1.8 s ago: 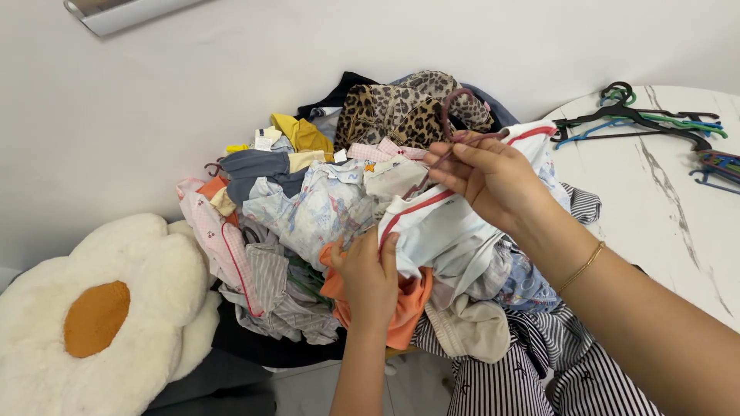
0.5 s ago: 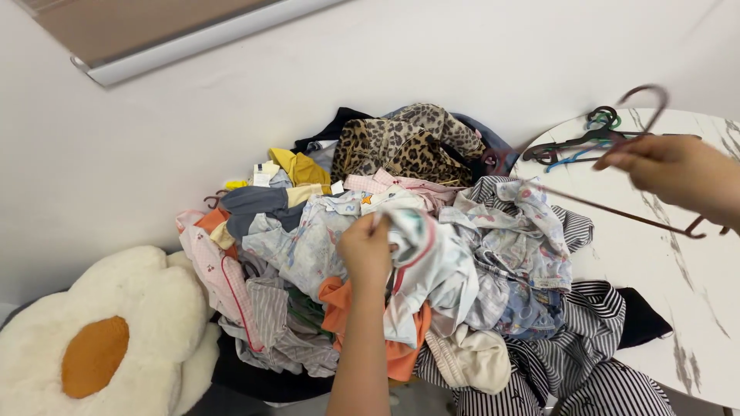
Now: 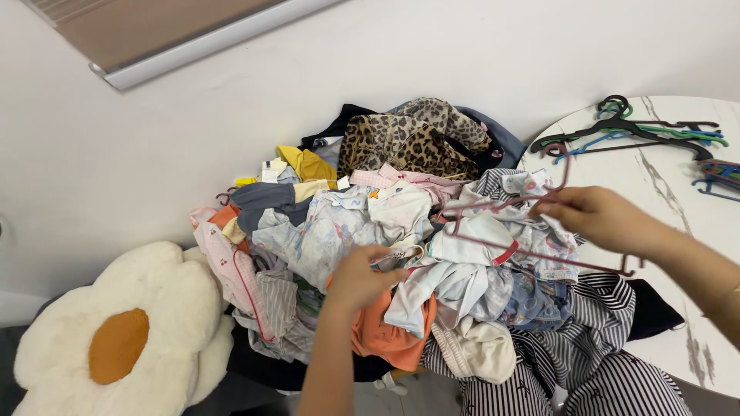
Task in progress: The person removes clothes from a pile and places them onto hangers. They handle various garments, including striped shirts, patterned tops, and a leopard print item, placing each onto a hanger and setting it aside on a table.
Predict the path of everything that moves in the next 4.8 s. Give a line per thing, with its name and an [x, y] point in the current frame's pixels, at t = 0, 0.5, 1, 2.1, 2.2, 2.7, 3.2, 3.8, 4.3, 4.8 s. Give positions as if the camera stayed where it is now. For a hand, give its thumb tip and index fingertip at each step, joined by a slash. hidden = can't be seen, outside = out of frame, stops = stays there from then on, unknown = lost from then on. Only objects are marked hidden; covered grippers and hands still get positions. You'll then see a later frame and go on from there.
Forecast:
maroon plastic hanger: [543, 225] [415, 235] [488, 110] [550, 165] [564, 167] [609, 210] outside outside outside outside
white cartoon-print shirt: [401, 214] [402, 198] [435, 208] [442, 243] [444, 249] [420, 250] [418, 259] stops
gray plastic hanger: [399, 252] [363, 186] [490, 103] [429, 211] [429, 211] [534, 210] [652, 251] [716, 258] outside outside
left hand: [397, 274]/[386, 255] [368, 177]/[374, 179] [415, 236]/[408, 217] [352, 231]/[344, 236] [359, 230]/[349, 242] [335, 225]/[322, 209] [617, 270]/[602, 238] [630, 247]/[634, 244] [631, 244]/[599, 226] [606, 250]/[601, 232]
right hand: [541, 212]/[535, 214] [416, 243]/[418, 233] [472, 131]/[467, 141] [503, 178]/[501, 186] [512, 169]/[513, 168] [587, 190]/[594, 187] [692, 252]/[697, 255] [736, 262]/[734, 251] outside [680, 230]/[682, 217]

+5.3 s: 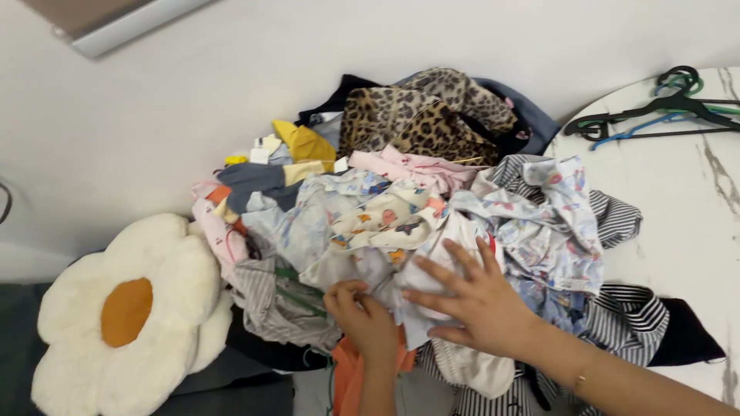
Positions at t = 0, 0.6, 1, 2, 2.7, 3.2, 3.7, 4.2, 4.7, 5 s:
white cartoon-print shirt: [399, 237] [436, 204] [452, 196] [437, 190] stops
orange garment: [358, 370] [388, 331] [307, 262] [451, 228] [456, 240] stops
thin dark green hanger: hidden [331, 337] [197, 258] [333, 155] [452, 191] [550, 213] outside outside stops
left hand: [364, 295]/[365, 289] [357, 344]/[348, 353] [213, 272]/[203, 262] [293, 204]/[303, 207] [436, 195]/[432, 195] [411, 233]/[402, 214] [551, 230]/[548, 200] [664, 266]/[662, 233] [638, 272]/[639, 249] [674, 259]/[678, 229]
right hand: [432, 332]/[406, 294] [481, 252]/[465, 216] [485, 256]/[469, 220] [623, 140]/[611, 146] [582, 182]/[649, 124] [614, 217]/[603, 190] outside outside outside outside

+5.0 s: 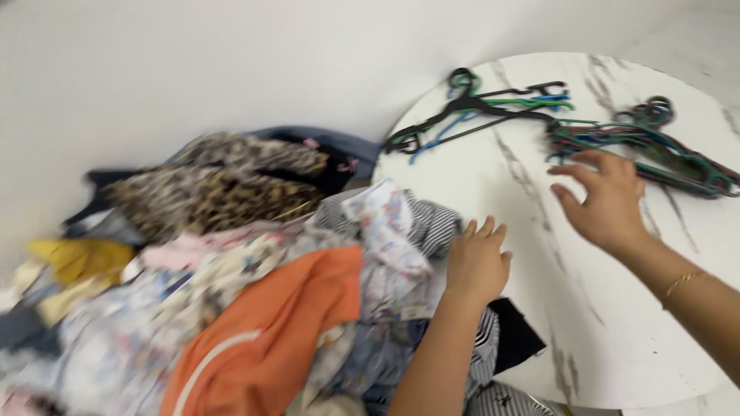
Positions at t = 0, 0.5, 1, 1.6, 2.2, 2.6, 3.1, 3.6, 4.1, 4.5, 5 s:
orange garment: [266, 335] [266, 335] [332, 288] [321, 299] outside stops
gray striped garment: hidden hidden outside outside outside outside outside outside [326, 283] [353, 244] [353, 244]
wide green plastic hanger: outside outside outside outside hidden hidden hidden hidden [628, 180] [620, 113] [649, 248]
left hand: [509, 255]/[505, 224] [253, 316]/[247, 290] [187, 388]/outside [178, 400]/[184, 376] [143, 368]/[166, 339] [173, 306]/[103, 281] [239, 298]/[248, 295] [387, 327]/[367, 294] [387, 188]/[351, 148] [520, 253]/[500, 227] [518, 255]/[507, 227]
right hand: [555, 192]/[553, 178] [344, 284]/[322, 256] [292, 359]/[260, 320] [273, 381]/[260, 332] outside/[155, 403] [322, 316]/[317, 303] [407, 297]/[410, 290] [470, 216]/[466, 226] [625, 204]/[639, 184] [648, 155]/[655, 139] [535, 196]/[536, 177]

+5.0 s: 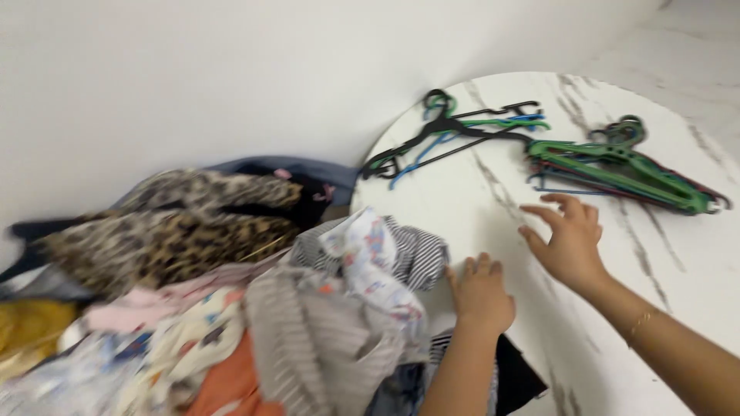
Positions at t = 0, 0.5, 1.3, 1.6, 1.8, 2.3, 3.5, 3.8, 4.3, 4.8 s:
gray striped garment: [318, 341] outside outside stops
pink cherry-print top: outside outside outside [83, 401] [150, 301] [204, 404] [235, 328] [243, 354] [255, 339] [255, 339]
black plastic hanger: hidden hidden hidden hidden hidden hidden [140, 364] [250, 318] [487, 219] [460, 143]
left hand: [508, 298]/[494, 265] [286, 392]/[289, 367] outside outside outside/[145, 415] [331, 347]/[294, 318] outside outside [129, 359]/[4, 383] [399, 226]/[368, 192]
right hand: [523, 233]/[523, 211] [346, 348]/[327, 325] outside [224, 303]/[218, 282] [279, 132]/[248, 133] [263, 229]/[235, 261] [426, 273]/[418, 265] [365, 356]/[349, 306] [582, 177]/[584, 160] [515, 143]/[516, 137]

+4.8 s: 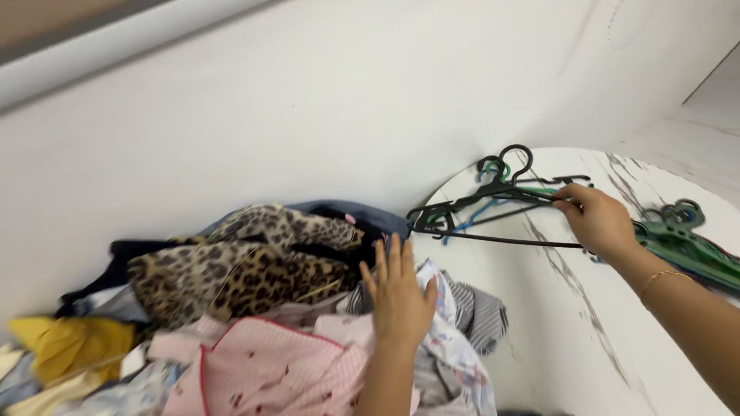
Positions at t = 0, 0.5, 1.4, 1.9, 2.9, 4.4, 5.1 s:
pink cherry-print top: [283, 370] [283, 370] [283, 370] outside outside outside outside
black plastic hanger: [509, 208] [497, 195] stops
leopard-print top: [243, 272] [243, 272] [298, 274] [323, 304] [321, 296] [321, 296] [281, 251]
black garment: [116, 263] [116, 263] [116, 263] [116, 263] [116, 263] [122, 290] [199, 317]
left hand: [433, 281]/[405, 242] [411, 301]/[380, 276] [311, 322]/[299, 311] [344, 386]/[337, 378] [285, 383]/[279, 385] [228, 276]/[218, 242] [314, 325]/[324, 320]
right hand: [557, 206]/[558, 199] [518, 175]/[520, 166] [375, 412]/[369, 342] [373, 400]/[387, 325] [384, 385]/[348, 347] outside/[293, 392] [287, 248]/[267, 211]

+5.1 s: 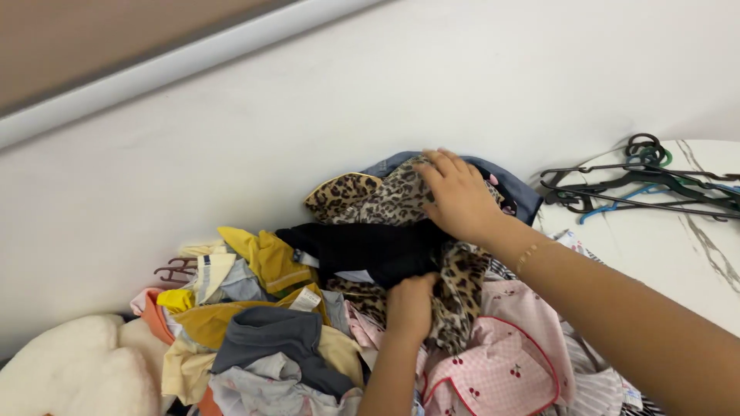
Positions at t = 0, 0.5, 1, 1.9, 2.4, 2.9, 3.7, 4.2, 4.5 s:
leopard-print top: [405, 214] [421, 224] [451, 294] [448, 320] [386, 292] [386, 306] [374, 261] [383, 280] [421, 293]
black plastic hanger: hidden hidden [379, 345] [485, 284] [351, 228] [362, 257] [351, 209] [368, 222] [452, 252]
black garment: [370, 248] [382, 290] [511, 389] stops
left hand: [427, 286]/[435, 284] [448, 326]/[437, 317] [393, 344]/[403, 327] [483, 410]/outside [302, 293]/[297, 274] [303, 282]/[281, 316] [280, 234]/[239, 246] [279, 239]/[285, 270] [388, 233]/[380, 253]
right hand: [428, 207]/[417, 171] [474, 205]/[471, 196] outside/[543, 384] [467, 261]/[456, 247] [479, 227]/[464, 168] [439, 244]/[447, 195] [480, 164]/[473, 147] [540, 148]/[523, 140] [546, 244]/[528, 195]

